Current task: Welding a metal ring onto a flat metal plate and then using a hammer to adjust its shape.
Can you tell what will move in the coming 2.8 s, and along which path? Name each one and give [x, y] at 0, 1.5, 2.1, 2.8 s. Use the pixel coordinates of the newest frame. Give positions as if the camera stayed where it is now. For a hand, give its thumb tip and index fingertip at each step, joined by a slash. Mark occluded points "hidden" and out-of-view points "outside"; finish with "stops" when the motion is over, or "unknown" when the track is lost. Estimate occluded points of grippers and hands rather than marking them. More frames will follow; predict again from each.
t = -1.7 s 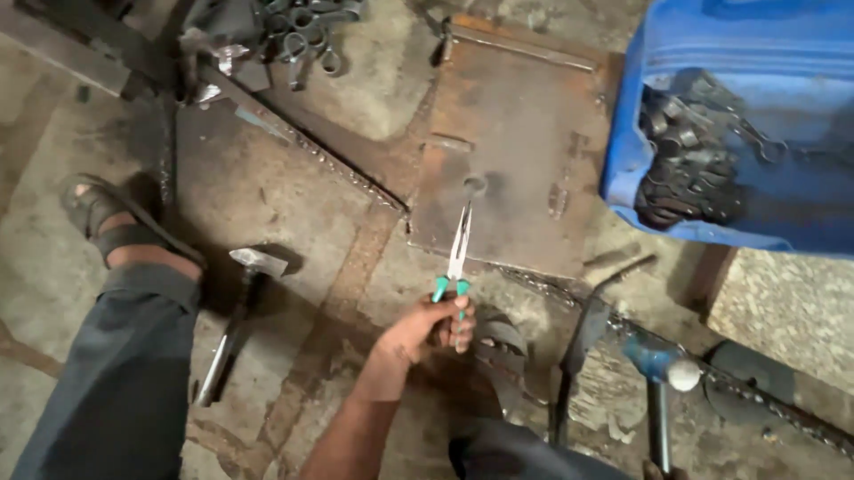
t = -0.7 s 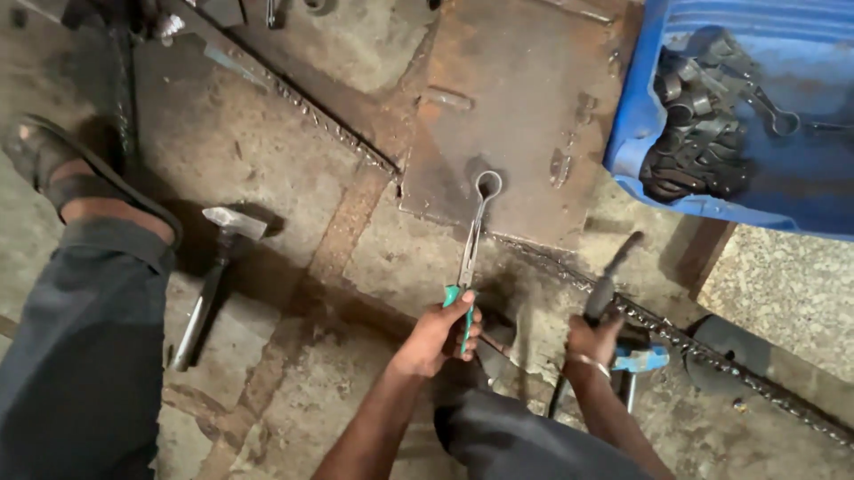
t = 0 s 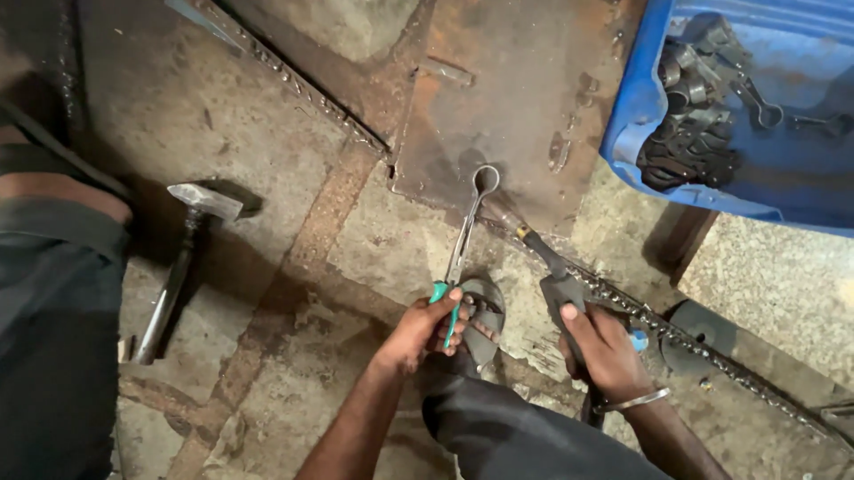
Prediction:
metal ring clamp with tail: [482, 193] [472, 204] [470, 208] [480, 206]
black welding torch: [560, 291] [537, 284] [530, 286] [560, 289]
right hand: [569, 308]/[567, 338] [557, 307]/[548, 326] [554, 309]/[549, 334] [575, 312]/[564, 333]

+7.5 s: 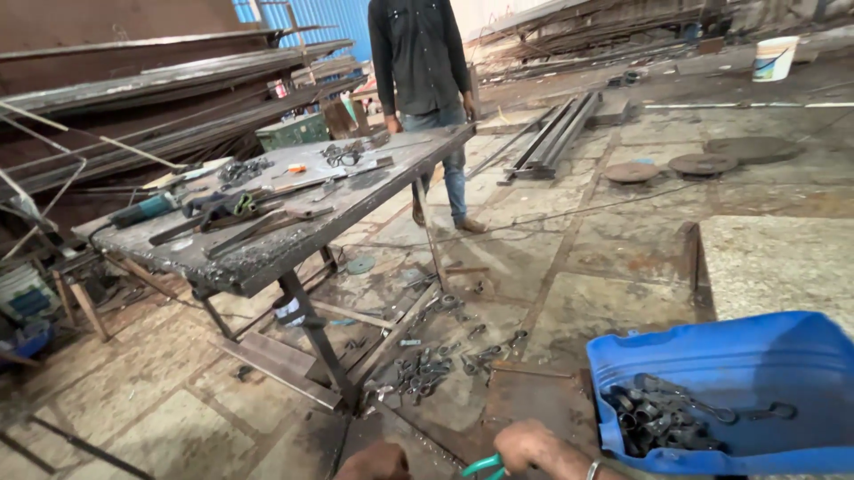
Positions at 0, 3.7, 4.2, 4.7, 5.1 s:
green-handled long-nose pliers: [488, 465] outside outside outside outside
left hand: outside outside outside outside outside/[487, 462]
right hand: [514, 476]/[516, 467] outside outside outside outside

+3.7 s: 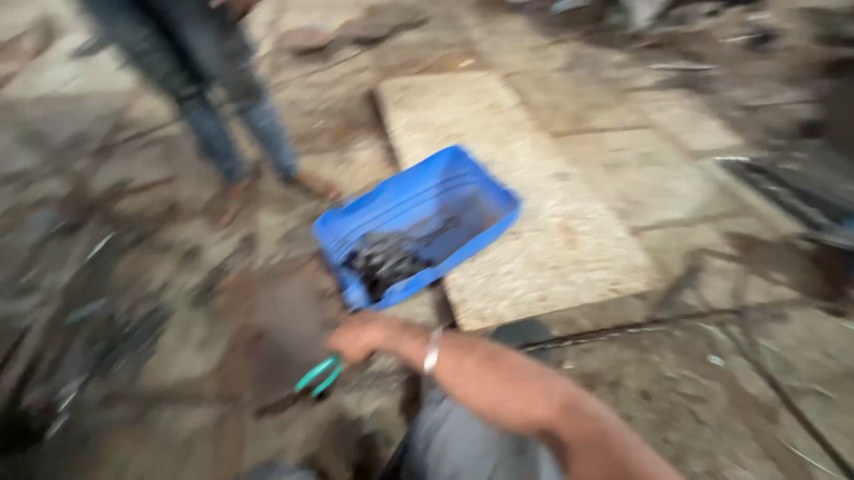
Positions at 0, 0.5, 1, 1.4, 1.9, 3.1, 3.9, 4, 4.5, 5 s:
green-handled long-nose pliers: [326, 372] [320, 404] [303, 419] [261, 430] [323, 416] [328, 444] [344, 426] [345, 425] [345, 432] [340, 434]
left hand: [230, 457]/[228, 446] outside outside [243, 444]/[222, 392] [319, 436]/[319, 436] [337, 465]/[343, 458] [348, 454]/[361, 443] [348, 451]/[362, 440] [346, 459]/[361, 450] [342, 463]/[353, 456]
right hand: [351, 370]/[350, 360] [341, 397]/[337, 389] [326, 410]/[322, 401] [301, 415]/[288, 418] [378, 326]/[384, 321] [330, 362]/[346, 352] [319, 362]/[326, 337] [318, 363]/[327, 340] stops

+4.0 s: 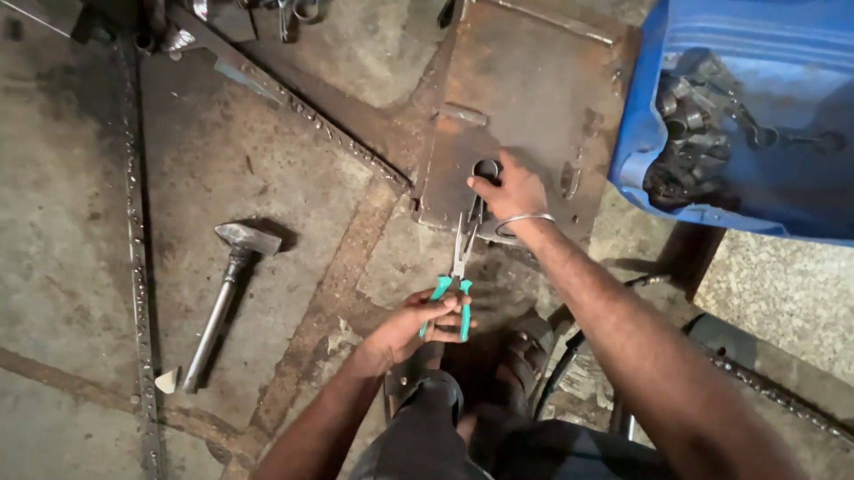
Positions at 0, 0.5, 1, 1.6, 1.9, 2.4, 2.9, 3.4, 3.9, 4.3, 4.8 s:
green-handled long-nose pliers: [458, 269] [454, 276] [449, 275] [450, 269] [449, 266] [450, 266] [450, 266] [449, 267] [456, 271] [466, 278] [464, 290]
metal ring clamp with tail: [483, 185] [482, 183] [484, 184] [482, 185] [480, 188] [478, 189] [476, 188] [475, 190] [475, 190] [472, 193] [472, 208]
blue-headed hammer: [623, 420] [623, 420] [623, 420] [623, 420] [623, 420] [623, 420] [623, 420] [623, 420] [623, 420] [623, 420] [646, 380]
left hand: [450, 301]/[465, 294] [445, 307]/[458, 302] [438, 306]/[449, 305] [440, 299]/[454, 298] [441, 298]/[454, 296] [442, 296]/[461, 287] [445, 305]/[464, 287] [445, 308]/[466, 290] [460, 298]/[473, 303] [470, 296]/[477, 316] [466, 305]/[476, 324]
right hand: [469, 180]/[491, 156] [472, 175]/[491, 163] [473, 176]/[487, 165] [472, 179]/[485, 166] [470, 181]/[484, 166] [466, 182]/[482, 164] [465, 182]/[480, 165] [464, 184]/[479, 165] [463, 185]/[478, 168] [544, 205]/[556, 192] [630, 368]/[653, 383]

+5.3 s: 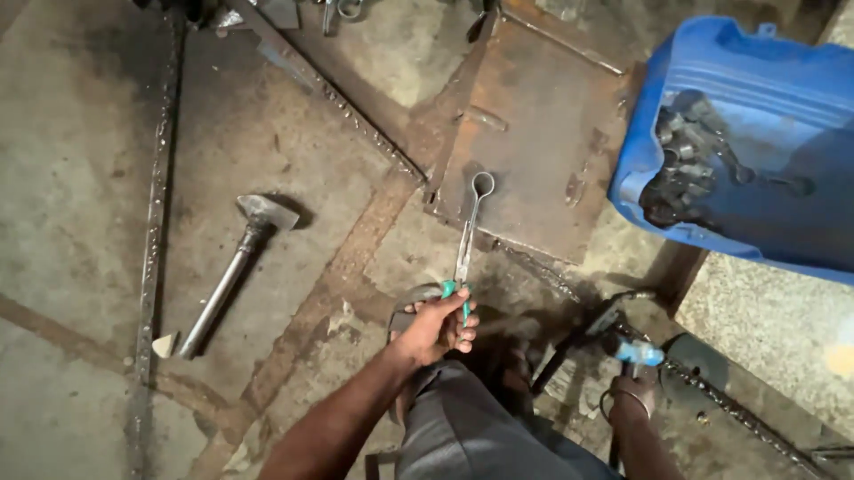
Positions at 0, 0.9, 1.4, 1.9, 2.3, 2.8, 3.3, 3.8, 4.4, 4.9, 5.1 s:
metal ring clamp with tail: [479, 196] [479, 194] [482, 194] [486, 193] [484, 199] [485, 195] [490, 201] [483, 201] [479, 209] stops
black welding torch: [595, 324] [595, 324] [595, 324] [595, 324] [595, 324] [595, 324] [595, 324] [606, 316] [555, 271] [535, 268] [533, 267]
blue-headed hammer: [636, 365] [680, 274] [688, 201] [633, 166] [518, 170] [641, 292] [658, 355] [644, 334] stops
left hand: [462, 291]/[469, 309] [460, 289]/[466, 308] [464, 288]/[467, 308] [465, 287]/[465, 306] [467, 289]/[467, 308] [468, 290]/[473, 311] [474, 296]/[477, 316] [466, 294]/[469, 313] [459, 303]/[460, 323] stops
right hand: [617, 371]/[625, 379] [571, 277]/[571, 256] [621, 250]/[609, 234] [600, 245]/[587, 249] [532, 235]/[553, 240] [640, 344]/[649, 364] [632, 393]/[644, 401] [581, 329]/[593, 340] [573, 308]/[579, 346] [555, 303]/[562, 338] [554, 301]/[563, 339]

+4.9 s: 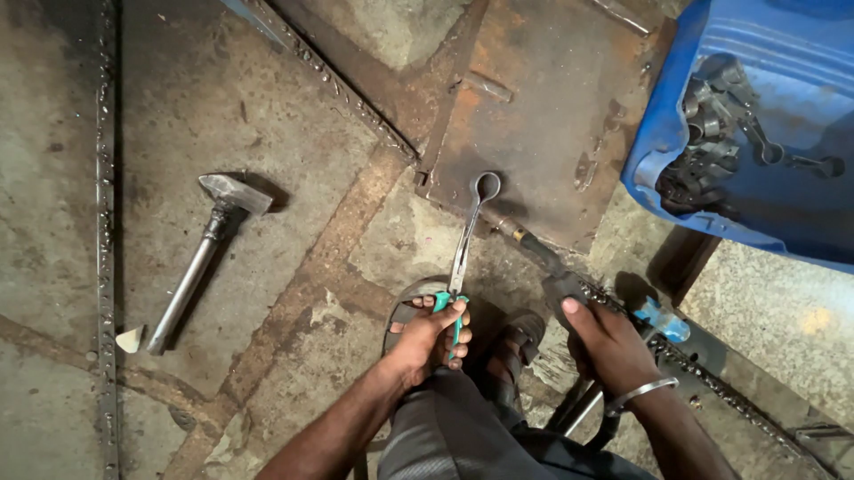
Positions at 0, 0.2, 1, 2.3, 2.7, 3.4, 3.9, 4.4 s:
green-handled long-nose pliers: [456, 280] [456, 281] [458, 280] [458, 284] [457, 283] [458, 281] [401, 246] [400, 253]
metal ring clamp with tail: [482, 199] [481, 198] [481, 200] [484, 201] [484, 200] [485, 200] [468, 188] [466, 201]
black welding torch: [564, 288] [565, 282] [553, 260] [558, 244] [549, 243] [540, 228] hidden [512, 237]
left hand: [460, 303]/[461, 322] [461, 302]/[461, 324] [464, 304]/[464, 320] [464, 305]/[463, 324] [462, 305]/[463, 325] [462, 303]/[462, 322] [394, 273]/[374, 260] [397, 281]/[373, 261]
right hand: [568, 302]/[573, 338] [566, 299]/[573, 337] [568, 302]/[567, 330] [577, 299]/[574, 333] [568, 301]/[572, 340] [575, 299]/[568, 322] [598, 303]/[587, 325] [537, 298]/[544, 300]

